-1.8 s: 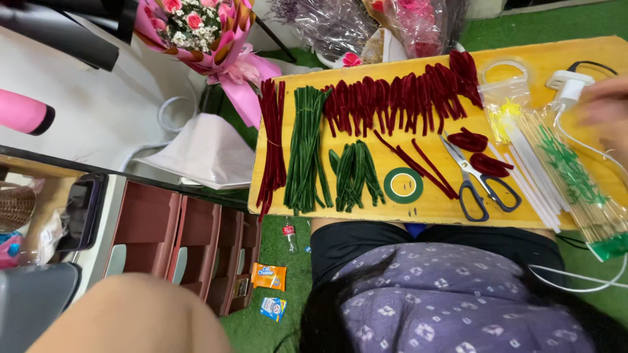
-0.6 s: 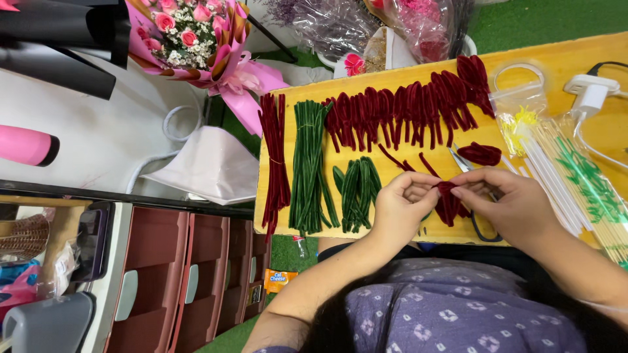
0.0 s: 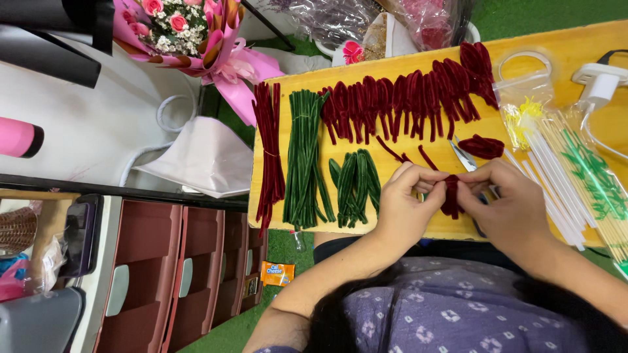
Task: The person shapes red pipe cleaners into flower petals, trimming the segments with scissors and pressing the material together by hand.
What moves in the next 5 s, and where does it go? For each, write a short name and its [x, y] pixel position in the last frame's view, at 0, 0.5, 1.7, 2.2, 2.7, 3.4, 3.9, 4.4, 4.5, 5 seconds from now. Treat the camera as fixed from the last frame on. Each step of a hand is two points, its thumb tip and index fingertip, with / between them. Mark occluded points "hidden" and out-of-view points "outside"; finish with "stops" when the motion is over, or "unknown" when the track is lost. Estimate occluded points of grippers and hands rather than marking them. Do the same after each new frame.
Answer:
dark red pipe cleaner petal: [451, 193] [435, 187] [449, 196] [409, 183] [405, 185] [415, 193] [420, 193] [409, 189] [409, 189] [416, 191]
dark red pipe cleaner petal: [481, 147] [481, 147] [481, 147] [475, 150] [439, 186] [446, 194] [453, 189] [442, 179] [443, 178] [455, 175]
left hand: [441, 184]/[446, 177] [439, 192]/[444, 179] [441, 198]/[448, 188] [415, 202]/[417, 173] [430, 185]/[429, 178] [438, 192]/[433, 191] [444, 193]/[444, 199] [438, 191]/[434, 191] [439, 190]/[436, 193] [444, 192]/[442, 180]
right hand: [460, 185]/[462, 185] [459, 191]/[454, 177] [463, 189]/[458, 181] [494, 156]/[496, 146] [461, 187]/[463, 187] [447, 191]/[449, 177] [457, 176]/[459, 172] [475, 180]/[477, 163] [466, 187]/[477, 171] [466, 186]/[470, 178]

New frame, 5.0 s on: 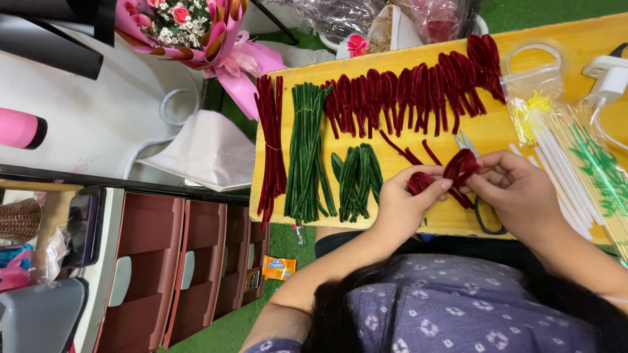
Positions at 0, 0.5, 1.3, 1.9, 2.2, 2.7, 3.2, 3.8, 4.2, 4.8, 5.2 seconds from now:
dark red pipe cleaner petal: [420, 182] [413, 184] [413, 179] [399, 174] [400, 174] [383, 170] [384, 172] [400, 182] [397, 179] [378, 180] [380, 182]
dark red pipe cleaner petal: [460, 168] [451, 162] [452, 156] [425, 154] [424, 154] [415, 153] [420, 152] [440, 166] [435, 165] [409, 163] [411, 165]
dark-handled scissors: [482, 181] [482, 181] [482, 181] [482, 181] [485, 182] [496, 181] [468, 209] [463, 209] [474, 210] [495, 206] [487, 225]
left hand: [449, 183]/[447, 172] [441, 177]/[436, 177] [443, 175]/[439, 164] [421, 168]/[427, 164] [422, 169]/[427, 167] [400, 160]/[412, 155] [402, 159]/[407, 149] [421, 170]/[428, 162] [416, 169]/[421, 161] [393, 168]/[403, 166] [396, 170]/[404, 170]
right hand: [470, 178]/[475, 170] [455, 178]/[466, 166] [458, 177]/[455, 163] [497, 202]/[517, 201] [488, 216]/[517, 201] [514, 215]/[530, 199] [477, 248]/[490, 216] [470, 231]/[473, 225] [473, 232]/[483, 226] [510, 209]/[515, 199] [545, 211]/[567, 173]

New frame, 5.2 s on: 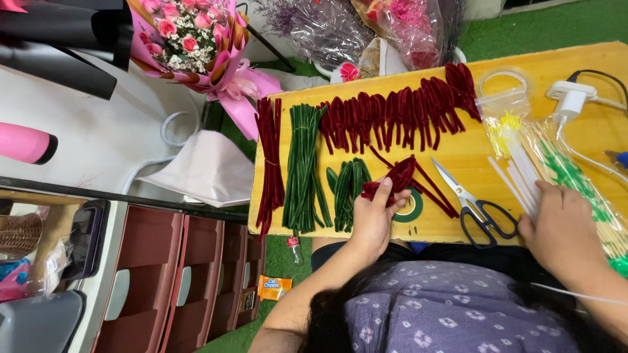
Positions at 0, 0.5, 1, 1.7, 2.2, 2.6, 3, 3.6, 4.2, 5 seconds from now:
dark red pipe cleaner petal: [373, 191] [371, 192] [372, 193] [376, 192] [391, 191] [408, 201] [414, 206] [416, 207] [410, 199] [414, 202]
dark red pipe cleaner petal: [400, 175] [401, 176] [401, 177] [408, 178] [425, 178] [442, 183] [449, 187] [449, 184] [438, 177] [448, 185]
bunch of white sticks: [523, 179] [516, 183] [529, 171] [520, 180] [522, 211] stops
left hand: [387, 180]/[395, 180] [387, 181]/[396, 180] [388, 182]/[398, 182] [395, 183]/[403, 178] [416, 188]/[423, 181] [437, 201]/[437, 186] [441, 200]/[440, 192] [438, 196]/[437, 191] [436, 193]/[437, 190] [443, 198]/[443, 199]
right hand: [525, 219]/[542, 183] [530, 211]/[538, 199] [532, 198]/[538, 204] [535, 205]/[546, 188] [484, 203]/[488, 177] [447, 202]/[449, 191] [448, 204]/[453, 193] [448, 199]/[455, 192] [453, 198]/[449, 190] [456, 206]/[456, 203]

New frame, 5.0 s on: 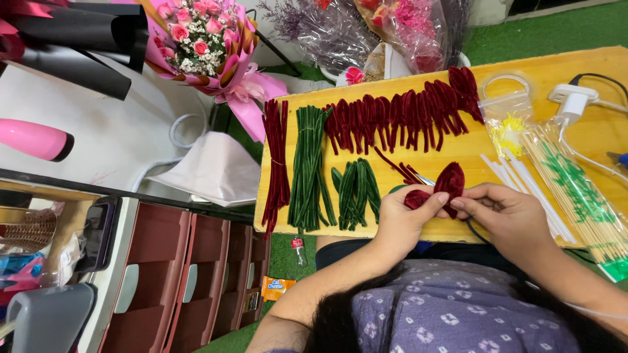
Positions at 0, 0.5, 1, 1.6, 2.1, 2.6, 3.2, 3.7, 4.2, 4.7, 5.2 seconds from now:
dark red pipe cleaner petal: [416, 199] [409, 187] [434, 183] [433, 180] [431, 183] [437, 175] [440, 172] [399, 175] [408, 174] [407, 165] [406, 165]
dark red pipe cleaner petal: [449, 182] [459, 171] [462, 157] stops
dark-handled scissors: [461, 209] [461, 209] [461, 209] [461, 209] [461, 209] [461, 209] [461, 209] [463, 204] [467, 204] [483, 218] [475, 222]
left hand: [445, 195]/[445, 196] [424, 191]/[424, 178] [440, 192]/[449, 167] [436, 190]/[435, 178] [440, 189]/[438, 178] [436, 189]/[428, 186] [439, 188]/[432, 179] [406, 180]/[413, 173] [420, 189]/[414, 168] [400, 176]/[404, 170] [397, 176]/[403, 171]
right hand: [457, 204]/[457, 201] [476, 183]/[474, 180] [444, 206]/[442, 190] [446, 198]/[448, 179] [447, 197]/[447, 179] [447, 194]/[450, 175] [450, 192]/[452, 171] [471, 224]/[484, 213] [488, 230]/[492, 216] [497, 254]/[493, 238] [506, 265]/[485, 249]

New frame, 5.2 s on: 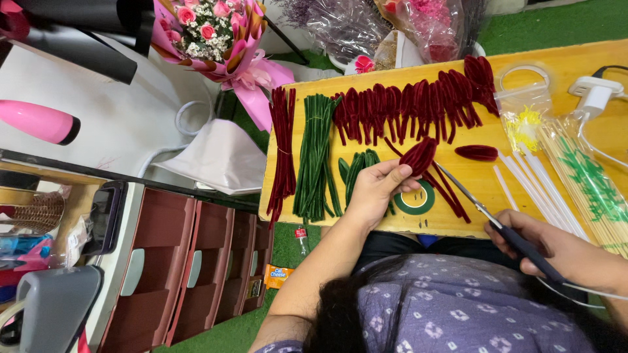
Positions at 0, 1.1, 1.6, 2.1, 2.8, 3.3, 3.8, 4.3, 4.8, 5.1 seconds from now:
dark red pipe cleaner petal: [418, 158] [447, 175] [423, 168] [439, 169] [459, 178] [458, 177] [459, 174] [464, 188] [472, 186] [483, 203]
dark-handled scissors: [491, 220] [474, 219] [491, 184] [476, 191] [471, 194] stops
left hand: [409, 169]/[414, 164] [434, 188]/[438, 182] [422, 182]/[413, 169] [434, 186]/[431, 171] [452, 194]/[450, 173] [453, 192]/[447, 174] [454, 189]/[443, 174] [454, 194]/[482, 204] [456, 201]/[463, 191] [463, 214]/[469, 206]
right hand: [519, 264]/[496, 247] [477, 246]/[482, 247] [495, 216]/[505, 214] [477, 208]/[484, 191] [471, 200]/[471, 187] [467, 200]/[474, 192] [470, 194]/[476, 188] [499, 175]/[479, 162] [493, 183]/[487, 171] [503, 192]/[484, 180]

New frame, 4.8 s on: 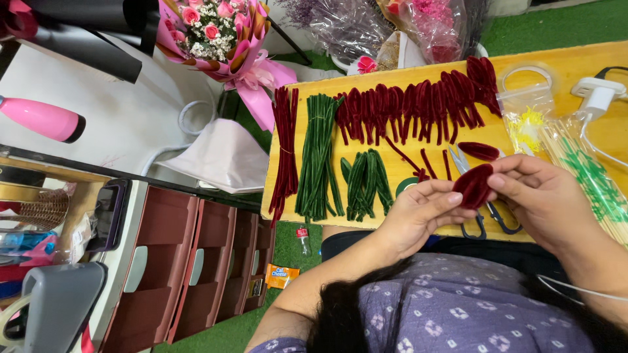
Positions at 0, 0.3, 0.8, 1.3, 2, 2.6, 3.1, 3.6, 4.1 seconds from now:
dark red pipe cleaner petal: [473, 185] [484, 202] [488, 212] [470, 186] [461, 184] [468, 167] [475, 165] [473, 173] [480, 177]
dark red pipe cleaner petal: [479, 150] [479, 150] [479, 150] [479, 150] [479, 150] [479, 150] [479, 150] [476, 160] [501, 165]
left hand: [457, 200]/[464, 190] [463, 213]/[470, 205] [467, 221]/[475, 216] [462, 207]/[460, 195] [454, 201]/[449, 194] [437, 187]/[429, 168] [404, 173]/[407, 164] [411, 177]/[417, 168] [415, 179]/[421, 170]
right hand: [494, 183]/[488, 171] [504, 192]/[485, 180] [510, 196]/[490, 196] [498, 185]/[482, 177] [471, 201]/[473, 190] [478, 188]/[483, 178] [485, 163]/[491, 141] [475, 176]/[486, 158] [486, 138]/[492, 127]

